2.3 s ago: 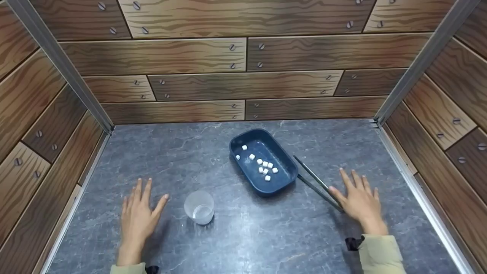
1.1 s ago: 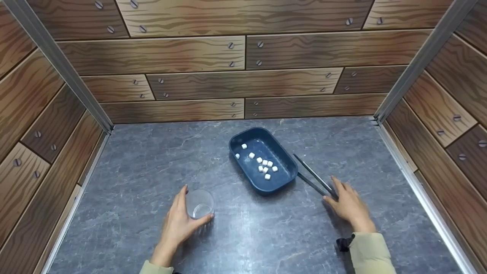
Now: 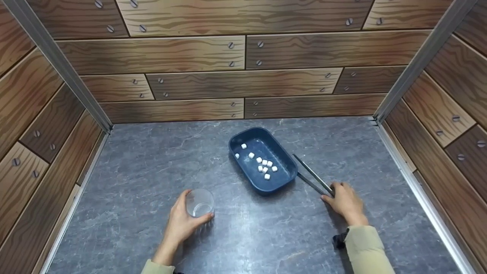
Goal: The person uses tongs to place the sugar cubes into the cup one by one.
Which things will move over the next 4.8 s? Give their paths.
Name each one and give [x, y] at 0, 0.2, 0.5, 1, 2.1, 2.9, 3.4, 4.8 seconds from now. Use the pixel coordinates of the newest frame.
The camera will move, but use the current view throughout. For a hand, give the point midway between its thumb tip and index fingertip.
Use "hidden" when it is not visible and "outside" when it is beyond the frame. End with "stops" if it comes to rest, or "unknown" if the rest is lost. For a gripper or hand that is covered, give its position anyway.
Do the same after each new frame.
clear plastic cup: [199, 205] [200, 205] [199, 205] [199, 205] [200, 205] [201, 199] [204, 195] [205, 195]
metal tongs: [317, 182] [318, 182] [318, 182] [320, 181] [321, 178] [324, 164] [307, 164] [290, 171]
left hand: [211, 202] [210, 202] [210, 202] [210, 203] [211, 202] [212, 196] [214, 191] [216, 191]
right hand: [330, 194] [331, 196] [333, 199] [336, 197] [335, 189] [341, 182] [324, 178] [311, 182]

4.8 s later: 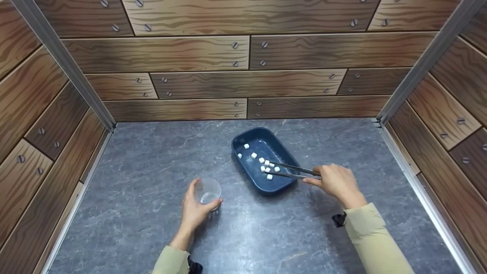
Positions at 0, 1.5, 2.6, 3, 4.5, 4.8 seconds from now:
metal tongs: [293, 171] [291, 172] [288, 170] [273, 173] [263, 176] [275, 171]
white sugar cube: [268, 170] [268, 170] [260, 162] [244, 165] hidden hidden
right hand: [313, 183] [310, 182] [307, 182] [294, 186] [286, 189] [296, 184]

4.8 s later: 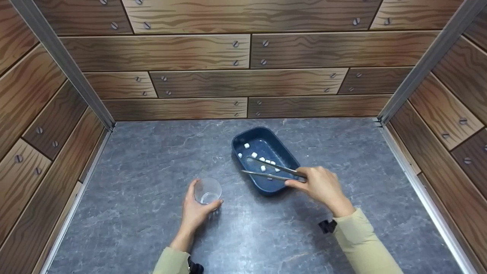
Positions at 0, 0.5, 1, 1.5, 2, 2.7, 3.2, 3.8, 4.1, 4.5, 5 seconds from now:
metal tongs: [275, 171] [289, 171] [294, 174] [294, 174] [294, 173] [294, 173] [291, 173] [288, 171] [286, 170] [273, 173] [252, 183]
white sugar cube: [270, 177] [270, 177] [270, 177] [270, 177] [270, 176] [271, 174] [266, 169] [263, 163] [259, 161] [244, 164] [223, 176]
right hand: [297, 185] [309, 181] [312, 180] [312, 182] [311, 180] [313, 181] [310, 183] [307, 184] [303, 183] [292, 185] [275, 194]

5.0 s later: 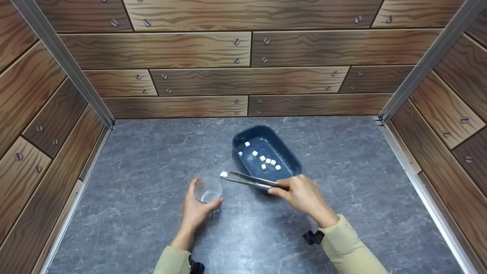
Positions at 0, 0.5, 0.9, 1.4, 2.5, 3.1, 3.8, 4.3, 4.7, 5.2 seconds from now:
metal tongs: [253, 181] [246, 185] [258, 179] [271, 173] [286, 172] [287, 171] [288, 171] [287, 171] [286, 170] [283, 168]
white sugar cube: [224, 174] [214, 189] [208, 197] stops
white sugar cube: [263, 167] [263, 167] [263, 167] [263, 167] [263, 167] [263, 167] [263, 167] [263, 166] [263, 163] [258, 158]
right hand: [276, 192] [274, 199] [280, 192] [293, 186] [302, 181] stops

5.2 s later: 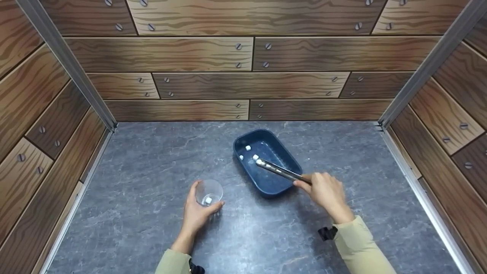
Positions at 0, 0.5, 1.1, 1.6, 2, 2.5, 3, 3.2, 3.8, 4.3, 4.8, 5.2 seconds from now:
metal tongs: [284, 172] [264, 179] [247, 187] [255, 182] [270, 176] [283, 172] [289, 172] stops
white sugar cube: [259, 162] [237, 169] [217, 180] [210, 194] stops
right hand: [301, 186] [286, 191] [268, 197] [276, 194] [288, 186] [300, 183] [306, 183] [307, 183] [309, 186] stops

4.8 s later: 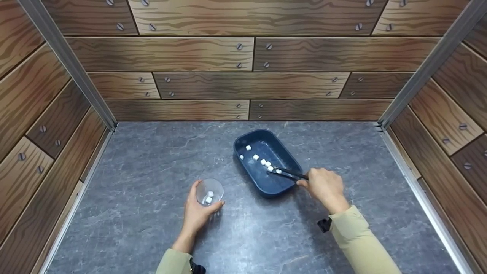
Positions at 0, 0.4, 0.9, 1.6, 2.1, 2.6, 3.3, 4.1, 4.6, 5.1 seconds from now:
metal tongs: [289, 174] [289, 174] [288, 173] [283, 173] [267, 178] [250, 188] [262, 180] [285, 173] stops
white sugar cube: [270, 168] [270, 168] [269, 163] [257, 163] [240, 168] [222, 180] hidden hidden hidden hidden
right hand: [308, 187] [308, 187] [308, 186] [301, 188] [290, 194] [275, 202] [281, 191] [302, 185] stops

